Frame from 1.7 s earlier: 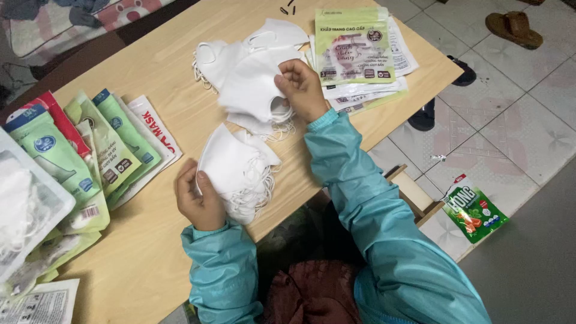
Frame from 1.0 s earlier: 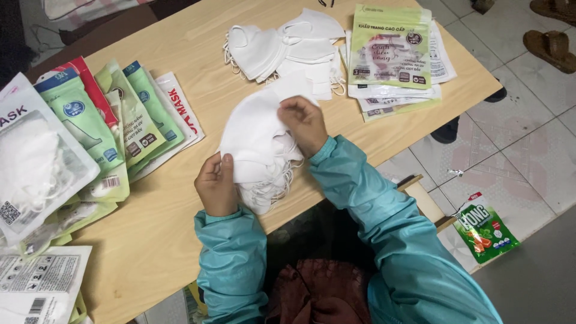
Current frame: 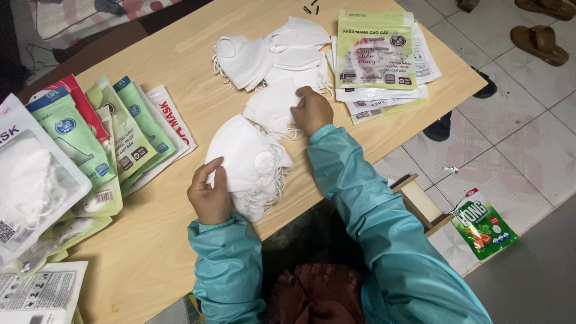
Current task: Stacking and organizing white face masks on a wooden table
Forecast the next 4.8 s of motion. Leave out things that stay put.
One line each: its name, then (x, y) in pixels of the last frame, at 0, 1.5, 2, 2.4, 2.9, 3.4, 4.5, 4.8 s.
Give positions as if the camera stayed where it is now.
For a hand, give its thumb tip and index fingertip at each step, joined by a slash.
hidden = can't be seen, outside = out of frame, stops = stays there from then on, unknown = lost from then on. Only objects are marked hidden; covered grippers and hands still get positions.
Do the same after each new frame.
white face mask: (273, 104) (273, 105) (283, 93) (236, 152) (233, 152) (238, 149) (238, 148) (214, 147)
left hand: (222, 169)/(220, 160) (222, 165)/(223, 164) (220, 165)/(221, 167) (214, 162)/(222, 164) (223, 164)/(228, 161) (238, 173)/(237, 163) (219, 166)/(227, 163) (200, 167)/(184, 160)
right hand: (293, 110)/(297, 95) (289, 105)/(302, 84) (304, 84)/(306, 78) (244, 161)/(240, 158) (245, 184)/(238, 152) (246, 178)/(241, 150) (240, 166)/(233, 161) (234, 190)/(234, 175)

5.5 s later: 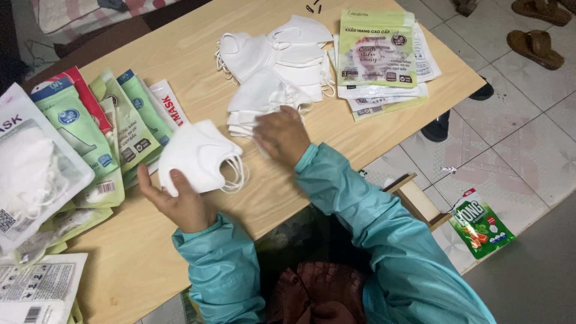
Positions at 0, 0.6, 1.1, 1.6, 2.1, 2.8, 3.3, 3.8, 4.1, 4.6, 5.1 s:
white face mask: (196, 157) (225, 160) hidden hidden hidden hidden hidden hidden hidden hidden hidden
white face mask: (259, 95) (255, 104) (223, 160) (228, 161) hidden hidden hidden hidden hidden hidden hidden
white face mask: hidden hidden (258, 98) (250, 102) (221, 159) (222, 163) (222, 163) hidden hidden hidden hidden
white face mask: hidden hidden hidden hidden hidden (256, 103) (256, 104) (220, 161) (226, 167) stops
left hand: (171, 174)/(137, 171) (204, 160)/(207, 154) (210, 167)/(178, 149) (205, 163)/(208, 157) (205, 169)/(179, 151) (204, 173)/(203, 163) (205, 173)/(204, 162) (205, 162)/(206, 162) (203, 170)/(196, 160) (205, 173)/(205, 163) (206, 164)/(205, 162)
right hand: (255, 139)/(254, 132) (264, 119)/(261, 114) (266, 117)/(262, 110) (261, 115)/(259, 108) (252, 143)/(248, 129) (262, 136)/(258, 120) (262, 132)/(260, 126) (230, 181)/(228, 174) (258, 122)/(253, 112) (273, 113)/(268, 108) (271, 128)/(265, 112)

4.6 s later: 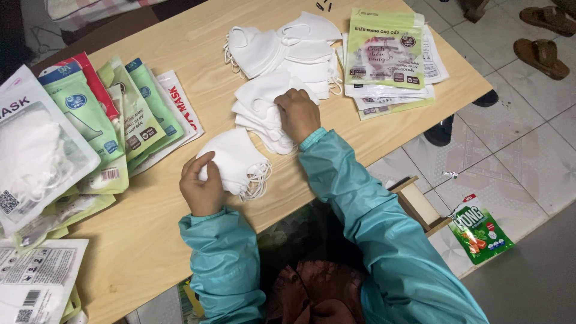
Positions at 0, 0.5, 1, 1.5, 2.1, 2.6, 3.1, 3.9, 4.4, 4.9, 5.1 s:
white face mask: (267, 95) (265, 100) (252, 108) (232, 158) (220, 153) hidden hidden hidden hidden hidden hidden
white face mask: hidden hidden hidden (261, 101) (260, 105) (223, 154) (234, 157) hidden hidden hidden hidden
white face mask: hidden hidden hidden hidden hidden (270, 99) (270, 99) (227, 128) (229, 160) hidden hidden
white face mask: hidden hidden hidden hidden hidden hidden hidden (269, 102) (228, 123) (233, 155) (233, 155)
left hand: (211, 164)/(212, 154) (212, 156)/(211, 153) (204, 153)/(212, 153) (216, 164)/(212, 161) (198, 158)/(196, 151) (202, 154)/(195, 148) (208, 162)/(210, 149) (210, 152)/(211, 144) (210, 158)/(205, 147) (212, 163)/(208, 148) (214, 164)/(210, 150)
right hand: (281, 108)/(275, 103) (277, 123)/(272, 107) (274, 116)/(270, 111) (265, 134)/(261, 118) (271, 107)/(268, 104) (235, 166)/(231, 162) (276, 119)/(274, 105) (252, 143)/(245, 140) (254, 137)/(247, 133) (274, 125)/(270, 113) (282, 119)/(278, 114)

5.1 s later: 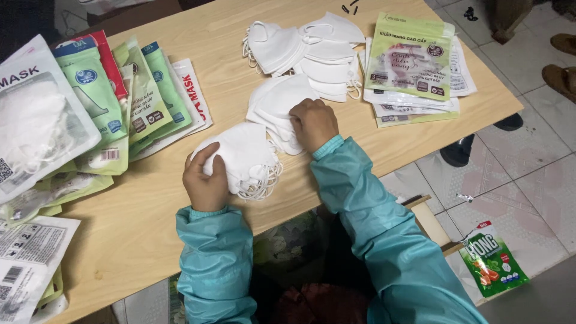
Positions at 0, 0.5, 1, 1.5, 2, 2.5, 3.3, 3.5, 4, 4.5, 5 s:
white face mask: (279, 99) (238, 147) (236, 154) hidden hidden hidden hidden hidden hidden hidden hidden
white face mask: hidden (284, 103) (278, 101) (238, 150) (239, 153) hidden hidden hidden hidden hidden hidden
white face mask: hidden hidden hidden (283, 102) (280, 102) (231, 149) (237, 157) hidden hidden hidden hidden
white face mask: hidden hidden hidden hidden hidden (282, 104) (256, 116) (237, 150) (240, 153) hidden hidden
white face mask: hidden hidden hidden hidden hidden hidden hidden (283, 103) (280, 102) (239, 151) hidden
white face mask: hidden hidden hidden hidden hidden hidden hidden hidden hidden (280, 101) (236, 151)
left hand: (218, 159)/(216, 145) (220, 157)/(214, 144) (217, 160)/(219, 148) (218, 154)/(220, 155) (214, 154)/(211, 153) (217, 156)/(191, 139) (218, 149)/(219, 148) (221, 153)/(219, 152) (217, 157)/(210, 159) (214, 155)/(209, 156) (224, 151)/(219, 145)
right hand: (294, 121)/(291, 115) (245, 167)/(245, 159) (287, 120)/(287, 115) (252, 154)/(253, 150) (284, 125)/(283, 120) (243, 169)/(238, 159) (262, 141)/(259, 136) (245, 169)/(241, 165) (289, 129)/(287, 125) (286, 127)/(286, 121) (244, 169)/(240, 164)

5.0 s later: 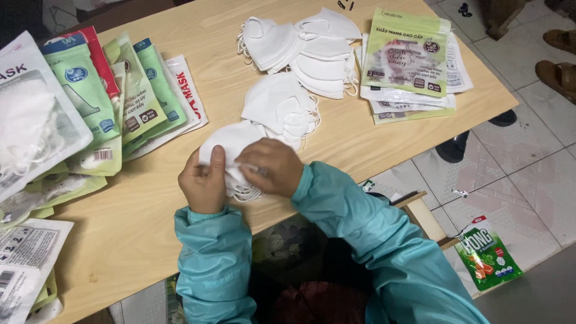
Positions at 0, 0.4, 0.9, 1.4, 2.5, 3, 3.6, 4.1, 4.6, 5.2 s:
white face mask: (276, 101) (276, 101) (257, 108) (237, 153) hidden hidden hidden hidden hidden hidden
white face mask: hidden hidden hidden (273, 97) (224, 142) (222, 144) hidden hidden hidden hidden
white face mask: hidden hidden hidden hidden (272, 97) (273, 98) (222, 133) (223, 141) (225, 136) (237, 149)
white face mask: hidden hidden hidden hidden hidden hidden hidden (273, 104) (273, 104) (245, 106)
left hand: (219, 149)/(213, 143) (203, 155)/(183, 136) (207, 149)/(206, 142) (207, 159)/(208, 145) (207, 153)/(201, 150) (203, 157)/(185, 137) (202, 152)/(211, 145) (196, 151)/(206, 147) (195, 152)/(205, 153) (202, 154)/(201, 142)
right hand: (239, 167)/(236, 162) (274, 139)/(267, 121) (260, 131)/(256, 126) (280, 125)/(278, 110) (273, 128)/(273, 120) (294, 123)/(289, 114) (258, 154)/(250, 149) (257, 165)/(252, 161) (286, 135)/(284, 117) (275, 125)/(268, 119)

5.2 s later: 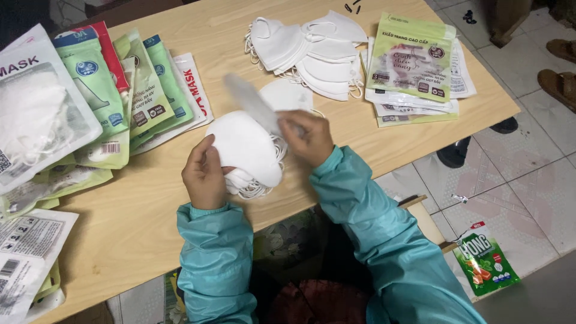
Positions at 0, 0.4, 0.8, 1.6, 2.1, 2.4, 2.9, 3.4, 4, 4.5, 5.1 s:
white face mask: (253, 103) (233, 145) hidden hidden hidden hidden hidden hidden hidden hidden hidden
white face mask: hidden (242, 115) (229, 139) (235, 142) hidden hidden hidden hidden hidden hidden hidden
white face mask: hidden hidden (282, 108) (283, 93) (240, 135) (237, 136) (238, 138) hidden hidden hidden hidden
white face mask: hidden hidden hidden hidden (284, 104) (284, 104) (283, 95) (233, 131) (235, 137) (234, 137) hidden
white face mask: hidden hidden hidden hidden hidden hidden hidden (284, 107) (284, 107) (291, 88) (235, 138)
left hand: (209, 150)/(208, 137) (212, 150)/(204, 138) (192, 145)/(175, 131) (216, 155)/(216, 141) (216, 150)/(216, 147) (215, 152)/(215, 143) (214, 156)/(212, 140) (211, 142)/(214, 140) (210, 148)/(216, 149) (213, 153)/(206, 139) (214, 154)/(193, 136)
right hand: (282, 123)/(276, 117) (271, 129)/(265, 123) (248, 171)/(244, 161) (298, 109)/(296, 103) (273, 136)/(270, 132) (286, 146)/(286, 118) (297, 113)/(295, 106) (256, 164)/(250, 154) (286, 146)/(285, 121) (300, 108)/(297, 99) (284, 136)/(281, 118)

